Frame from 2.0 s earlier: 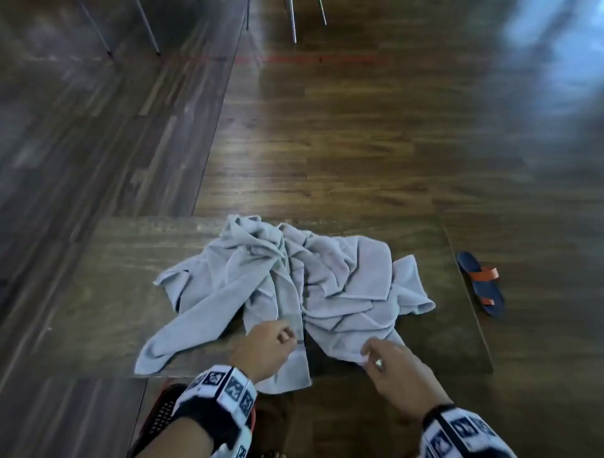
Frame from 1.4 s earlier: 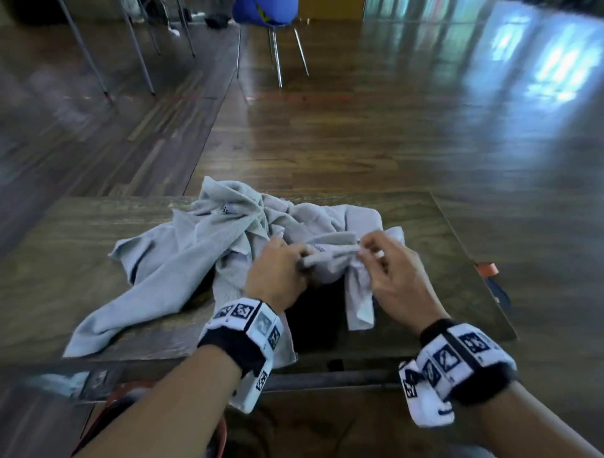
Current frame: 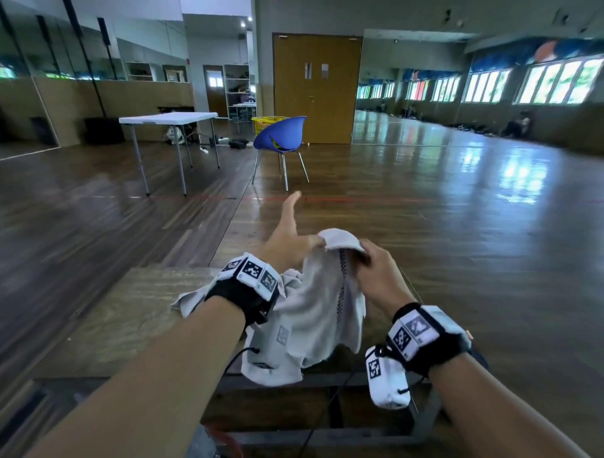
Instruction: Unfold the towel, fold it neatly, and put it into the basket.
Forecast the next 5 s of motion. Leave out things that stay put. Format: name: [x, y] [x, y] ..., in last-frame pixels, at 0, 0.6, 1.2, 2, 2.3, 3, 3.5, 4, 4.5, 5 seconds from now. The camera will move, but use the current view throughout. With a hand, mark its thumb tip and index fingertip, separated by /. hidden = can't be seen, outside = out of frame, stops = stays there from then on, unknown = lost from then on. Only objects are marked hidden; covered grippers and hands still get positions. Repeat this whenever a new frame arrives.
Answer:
grey towel with checkered stripe: [326, 293] [346, 313] [331, 275] [322, 355] [331, 305] [339, 228] [344, 260] [365, 269] [381, 360] [363, 373]
left hand: [324, 239]/[306, 198] [360, 250]/[348, 249] [286, 203]/[286, 207] [314, 349]/[306, 349] [322, 283]/[311, 287] [306, 209]/[312, 205] [298, 262]/[303, 264] [309, 252]/[303, 263] [312, 334]/[300, 340] [318, 358]/[304, 367]
right hand: [351, 258]/[342, 256] [356, 258]/[346, 262] [390, 256]/[383, 252] [331, 346]/[329, 348] [340, 287]/[332, 283] [381, 210]/[373, 203] [386, 268]/[383, 264] [428, 263]/[423, 266] [454, 339]/[452, 347] [444, 374]/[448, 389]

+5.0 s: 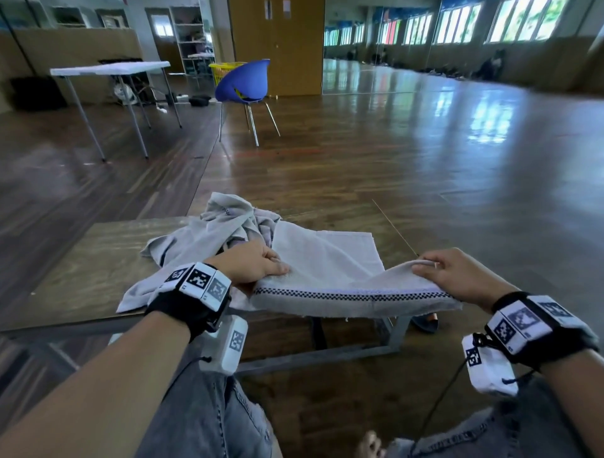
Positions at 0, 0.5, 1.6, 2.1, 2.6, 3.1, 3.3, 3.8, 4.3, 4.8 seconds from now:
grey towel with checkered stripe: [335, 274] [332, 256] [334, 268] [332, 264] [336, 261] [335, 264] [336, 263] stops
left hand: [291, 267]/[278, 278] [286, 206]/[283, 217] [353, 245]/[351, 237] [337, 240]/[336, 236] [345, 234]/[344, 231] [352, 225]/[348, 227] [349, 224]/[345, 226] [349, 222]/[346, 225] [351, 225]/[347, 229] [325, 229]/[316, 232]
right hand: [411, 267]/[414, 278] [380, 216]/[385, 225] [352, 246]/[352, 240] [342, 235]/[336, 223] [361, 230]/[352, 216] [353, 230]/[353, 225] [356, 227]/[351, 223] [354, 231]/[355, 226] [351, 225]/[352, 224] [387, 216]/[384, 211]

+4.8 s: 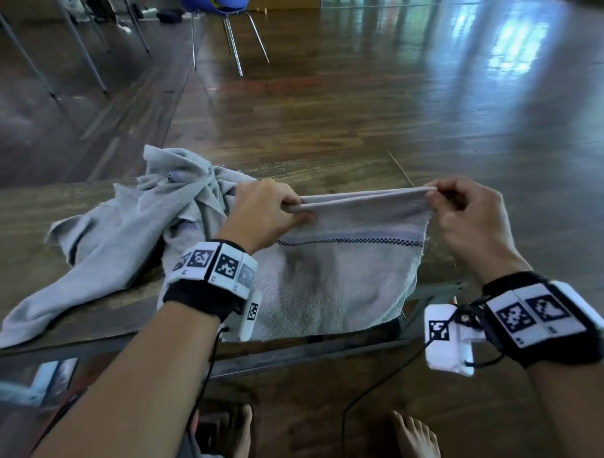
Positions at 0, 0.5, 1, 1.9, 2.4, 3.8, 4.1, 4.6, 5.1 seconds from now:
grey towel with checkered stripe: [340, 264] [335, 271] [331, 266] [360, 254] [354, 237] [349, 234] stops
left hand: [320, 215]/[306, 218] [256, 217]/[261, 215] [263, 207]/[249, 214] [285, 271]/[270, 260] [294, 192]/[285, 199] [283, 235]/[258, 251] [276, 234]/[259, 243] [268, 252]/[261, 247] [322, 260]/[317, 251]
right hand: [427, 192]/[424, 186] [448, 212]/[447, 216] [437, 218]/[430, 227] [465, 256]/[464, 265] [419, 210]/[418, 213] [427, 251]/[432, 262] [429, 247]/[434, 264] [433, 259]/[438, 263] [390, 268]/[385, 263]

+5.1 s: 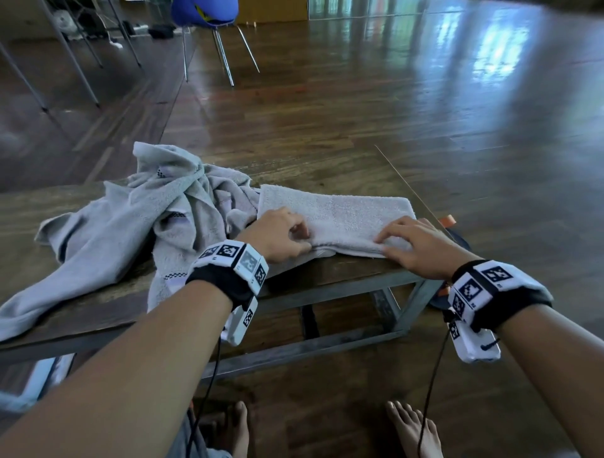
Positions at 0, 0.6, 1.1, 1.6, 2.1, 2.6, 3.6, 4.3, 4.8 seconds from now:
grey towel with checkered stripe: [338, 221] [340, 223] [338, 228] [333, 228] [334, 230] [338, 229] [389, 225] [392, 227] [389, 223]
left hand: [312, 246]/[307, 238] [340, 223]/[337, 207] [339, 242]/[318, 204] [317, 245]/[288, 201] [261, 214]/[253, 227] [276, 220]/[264, 220] [386, 265]/[388, 232] [396, 250]/[398, 235] [427, 237]/[439, 236]
right hand: [379, 251]/[374, 247] [341, 236]/[342, 207] [337, 250]/[355, 208] [346, 250]/[372, 207] [313, 246]/[315, 218] [315, 238]/[314, 224] [418, 232]/[422, 236] [433, 229]/[433, 238] [438, 245]/[430, 246]

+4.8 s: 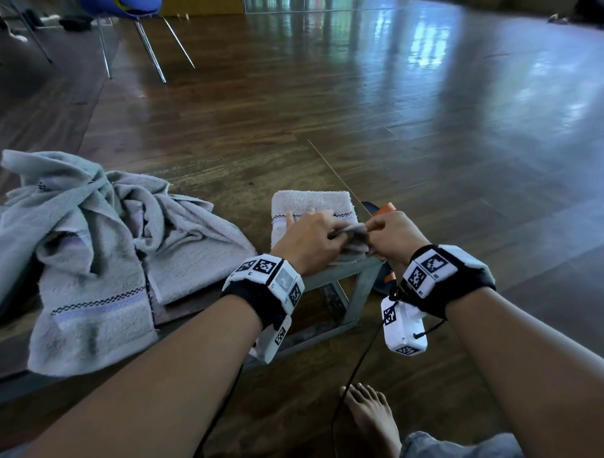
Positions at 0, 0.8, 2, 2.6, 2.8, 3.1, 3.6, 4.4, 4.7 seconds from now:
grey towel with checkered stripe: [316, 219] [319, 220] [308, 237] [309, 237] [315, 231] [318, 206] [200, 200] outside outside
left hand: [351, 231]/[363, 227] [322, 229]/[320, 215] [298, 225]/[285, 202] [295, 225]/[269, 230] [304, 213]/[289, 222] [309, 190]/[305, 191] [171, 180]/[166, 189] outside outside
right hand: [367, 236]/[358, 238] [334, 222]/[332, 212] [317, 224]/[336, 200] [322, 221]/[347, 196] [329, 213]/[347, 188] [341, 174]/[358, 162] [234, 166]/[256, 132] outside outside

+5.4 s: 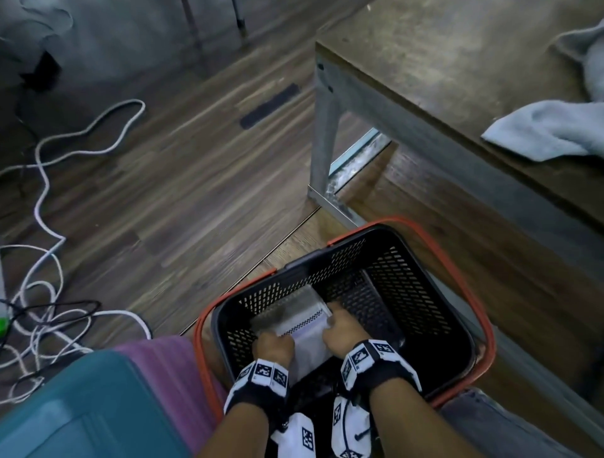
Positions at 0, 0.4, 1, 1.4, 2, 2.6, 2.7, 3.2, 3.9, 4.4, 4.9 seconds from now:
grey towel with checkered stripe: [300, 329] [299, 323] [310, 337] hidden hidden hidden hidden hidden hidden hidden hidden
left hand: [282, 342]/[275, 342] [290, 332]/[272, 329] [293, 315]/[295, 317] [513, 204]/[509, 244] outside unknown
right hand: [330, 330]/[329, 306] [325, 340]/[325, 330] [326, 311]/[322, 311] outside unknown

